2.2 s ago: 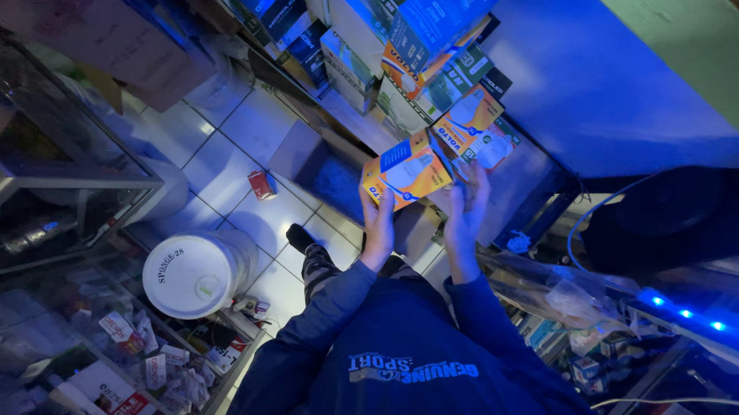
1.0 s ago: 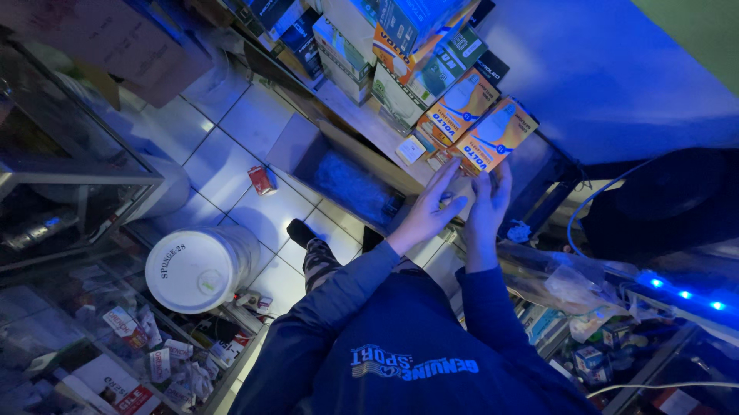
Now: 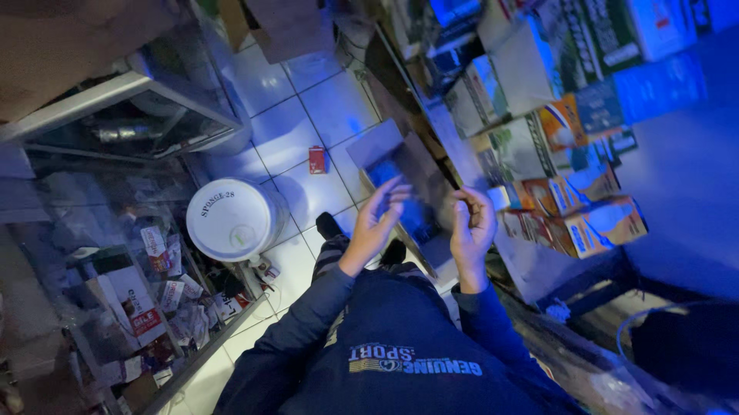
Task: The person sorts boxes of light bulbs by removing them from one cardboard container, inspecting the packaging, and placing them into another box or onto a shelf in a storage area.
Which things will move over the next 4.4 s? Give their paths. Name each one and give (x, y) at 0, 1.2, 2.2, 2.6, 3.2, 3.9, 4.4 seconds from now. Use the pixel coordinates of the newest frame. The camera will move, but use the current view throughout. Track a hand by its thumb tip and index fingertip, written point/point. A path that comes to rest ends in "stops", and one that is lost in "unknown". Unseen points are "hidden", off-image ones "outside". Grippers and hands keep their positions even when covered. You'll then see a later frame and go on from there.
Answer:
left hand: (401, 208)/(398, 178) outside outside outside outside outside outside
right hand: (459, 204)/(465, 190) outside outside outside outside outside outside

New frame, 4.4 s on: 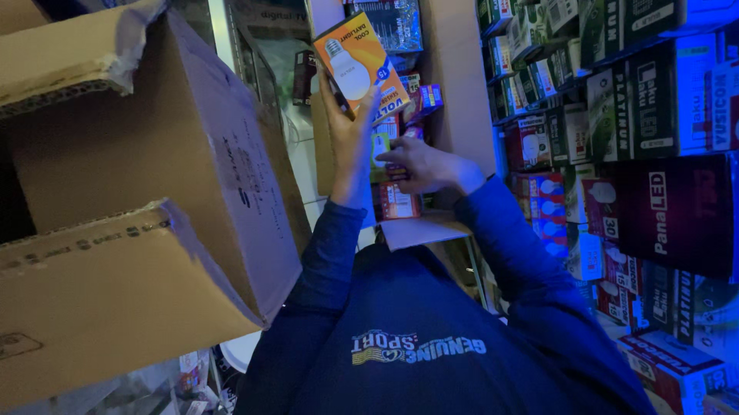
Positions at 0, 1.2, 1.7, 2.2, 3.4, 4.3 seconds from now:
orange Volto bulb box: (360, 69) (371, 76) (370, 78) (349, 97) (440, 257) outside
red and white Yusicom bulb box: (398, 201) (386, 201) (390, 197) (460, 167) (506, 333) outside
left hand: (374, 90)/(326, 63) (381, 97)/(340, 68) (378, 101)/(336, 71) (363, 127)/(311, 106) outside/(453, 373) outside
right hand: (403, 187)/(381, 157) (386, 219)/(375, 193) (408, 186)/(410, 150) (495, 206)/(506, 169) outside outside

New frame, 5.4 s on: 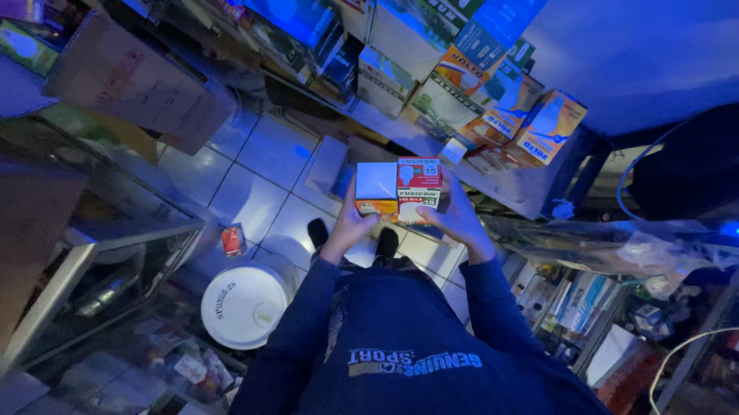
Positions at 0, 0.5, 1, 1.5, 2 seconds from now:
orange Volto bulb box: (376, 190) (367, 190) (390, 173) (415, 156) (409, 152)
red and white Yusicom bulb box: (419, 189) (404, 194) (426, 177) (456, 159) (444, 157)
left hand: (378, 215)/(357, 173) (360, 207)/(352, 166) (379, 192)/(376, 150) (412, 162)/(408, 153) (410, 125)/(407, 140)
right hand: (418, 209)/(434, 165) (390, 211)/(422, 174) (411, 193)/(444, 161) (440, 175)/(474, 154) (437, 173)/(466, 143)

